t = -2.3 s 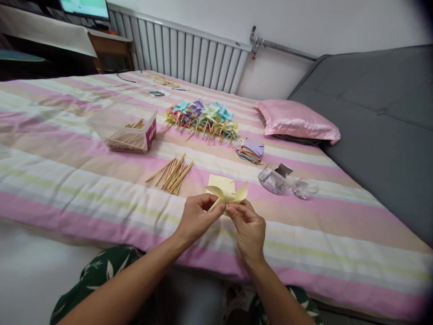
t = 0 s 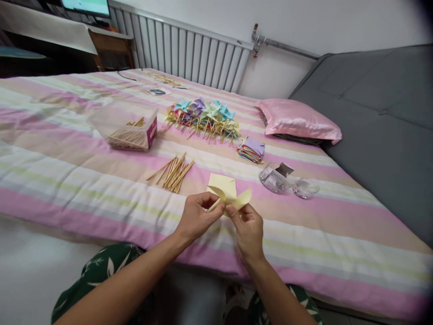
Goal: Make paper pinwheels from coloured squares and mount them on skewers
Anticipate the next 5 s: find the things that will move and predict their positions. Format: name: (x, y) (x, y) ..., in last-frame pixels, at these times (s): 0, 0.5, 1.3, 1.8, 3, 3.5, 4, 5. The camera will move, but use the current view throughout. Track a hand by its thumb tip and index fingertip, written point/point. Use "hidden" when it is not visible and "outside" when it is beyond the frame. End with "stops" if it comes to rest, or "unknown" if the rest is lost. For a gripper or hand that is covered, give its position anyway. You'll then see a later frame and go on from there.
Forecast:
yellow paper pinwheel: (227, 201) (227, 203) (227, 203) (227, 203) (226, 205) (231, 203) (233, 201) (243, 205)
left hand: (224, 204)/(223, 210) (224, 207)/(224, 210) (225, 208)/(225, 212) (229, 208)/(225, 213) (228, 210)/(224, 214) (186, 176)/(182, 174) (185, 173)/(176, 177) (210, 193)/(207, 197)
right hand: (228, 206)/(229, 197) (228, 207)/(228, 197) (229, 204)/(228, 198) (229, 205)/(228, 198) (225, 208)/(222, 202) (234, 202)/(230, 197) (235, 201)/(230, 196) (246, 204)/(244, 203)

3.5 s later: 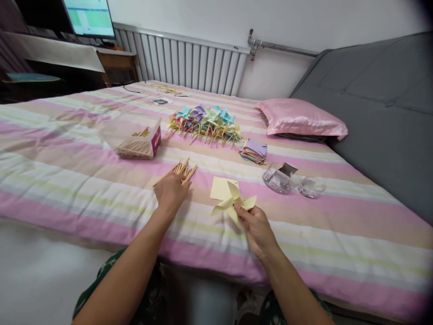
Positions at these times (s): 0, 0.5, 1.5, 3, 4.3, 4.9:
yellow paper pinwheel: (234, 205) (235, 203) (245, 206) stops
left hand: (190, 181)/(186, 179) (188, 178)/(181, 182) (212, 196)/(210, 200) (214, 198)/(210, 203) stops
right hand: (236, 204)/(233, 200) (237, 203)/(233, 199) (248, 205)/(246, 204) stops

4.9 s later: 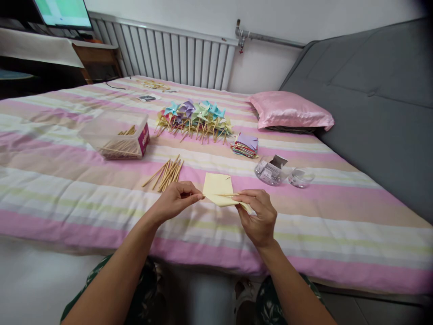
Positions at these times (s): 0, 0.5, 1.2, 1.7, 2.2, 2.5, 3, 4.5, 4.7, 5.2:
yellow paper pinwheel: (233, 201) (233, 201) (233, 202) (233, 201) (233, 200) (235, 197) (233, 179) (251, 185) (252, 184) (235, 169)
wooden skewer: (219, 195) (219, 195) (219, 196) (218, 197) (217, 199) (216, 198) (218, 189) (238, 204) (239, 202) (228, 190)
left hand: (204, 196)/(200, 203) (203, 197)/(199, 205) (203, 197)/(199, 205) (202, 198)/(201, 205) (205, 200)/(204, 206) (207, 200)/(205, 207) (211, 196)/(214, 200) (237, 215)/(235, 218) (236, 215)/(235, 217) (231, 207)/(229, 212)
right hand: (238, 201)/(234, 198) (238, 201)/(234, 199) (238, 201)/(233, 199) (236, 201)/(234, 198) (237, 201)/(237, 197) (237, 199)/(239, 192) (250, 193)/(271, 176) (249, 188)/(249, 187) (252, 186)/(251, 184) (252, 185)/(248, 187)

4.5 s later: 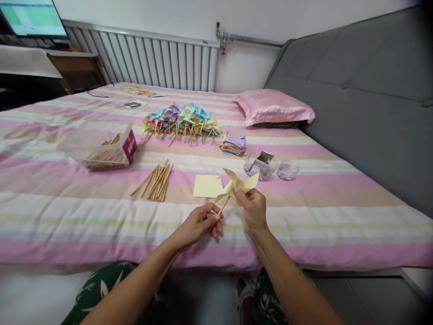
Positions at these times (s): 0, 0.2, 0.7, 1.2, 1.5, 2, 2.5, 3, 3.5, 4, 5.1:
yellow paper pinwheel: (235, 184) (237, 183) (220, 170) (228, 173) (227, 168) (237, 176) (237, 175) (233, 172) (234, 173) (232, 173) (223, 169)
wooden skewer: (225, 204) (226, 202) (215, 192) (220, 194) (219, 185) (227, 191) (227, 190) (224, 188) (225, 190) (224, 188) (214, 188)
left hand: (224, 215)/(223, 218) (223, 215)/(224, 217) (218, 207)/(218, 213) (220, 210)/(220, 216) (218, 209)/(217, 211) (219, 213)/(218, 215) (220, 213)/(219, 216) (218, 211)/(217, 212) (218, 211)/(217, 213) (218, 211)/(217, 213) (212, 202)/(214, 206)
right hand: (234, 188)/(234, 186) (237, 185)/(237, 183) (237, 184)/(234, 187) (240, 184)/(239, 187) (242, 183)/(240, 187) (241, 184)/(242, 181) (238, 184)/(239, 184) (244, 182)/(242, 177) (240, 184)/(239, 182) (230, 188)/(230, 189) (247, 182)/(242, 179)

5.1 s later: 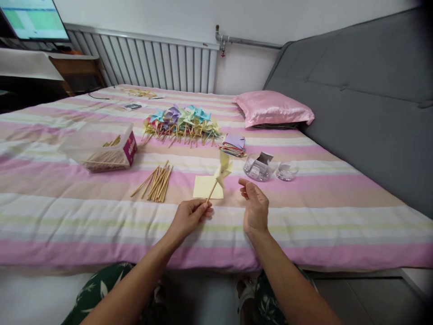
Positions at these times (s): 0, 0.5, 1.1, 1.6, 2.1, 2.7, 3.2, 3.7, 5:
yellow paper pinwheel: (223, 170) (233, 182) (237, 184) (237, 186) (227, 177) (226, 176) (233, 180) (233, 180) (238, 181)
wooden skewer: (213, 189) (223, 203) (227, 205) (227, 206) (221, 198) (219, 196) (217, 193) (217, 193) (219, 185)
left hand: (212, 203)/(213, 207) (222, 215)/(223, 224) (225, 219)/(225, 227) (225, 221)/(226, 230) (222, 213)/(222, 220) (217, 211)/(219, 217) (207, 203)/(211, 209) (206, 203)/(210, 208) (196, 199)/(200, 193)
right hand: (246, 183)/(241, 180) (237, 186)/(235, 184) (237, 186)/(236, 190) (237, 187)/(237, 193) (239, 184)/(235, 179) (247, 185)/(246, 178) (241, 188)/(244, 182) (245, 187)/(250, 178) (251, 187)/(242, 183)

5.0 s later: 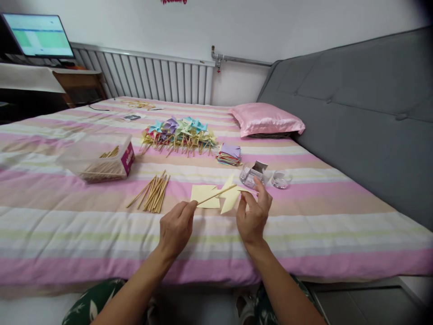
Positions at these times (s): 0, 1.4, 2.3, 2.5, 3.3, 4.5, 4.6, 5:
yellow paper pinwheel: (234, 190) (233, 187) (239, 192) (238, 192) (235, 190) (190, 178) stops
wooden skewer: (216, 195) (219, 206) (225, 210) (224, 211) (223, 209) (191, 200) stops
left hand: (193, 210)/(197, 204) (213, 217)/(216, 222) (217, 221)/(220, 229) (217, 223)/(220, 229) (217, 222)/(219, 228) (196, 211)/(198, 215) stops
right hand: (246, 197)/(237, 193) (237, 194)/(233, 201) (238, 194)/(237, 195) (238, 195)/(237, 200) (238, 193)/(234, 194) (222, 209)/(217, 212) stops

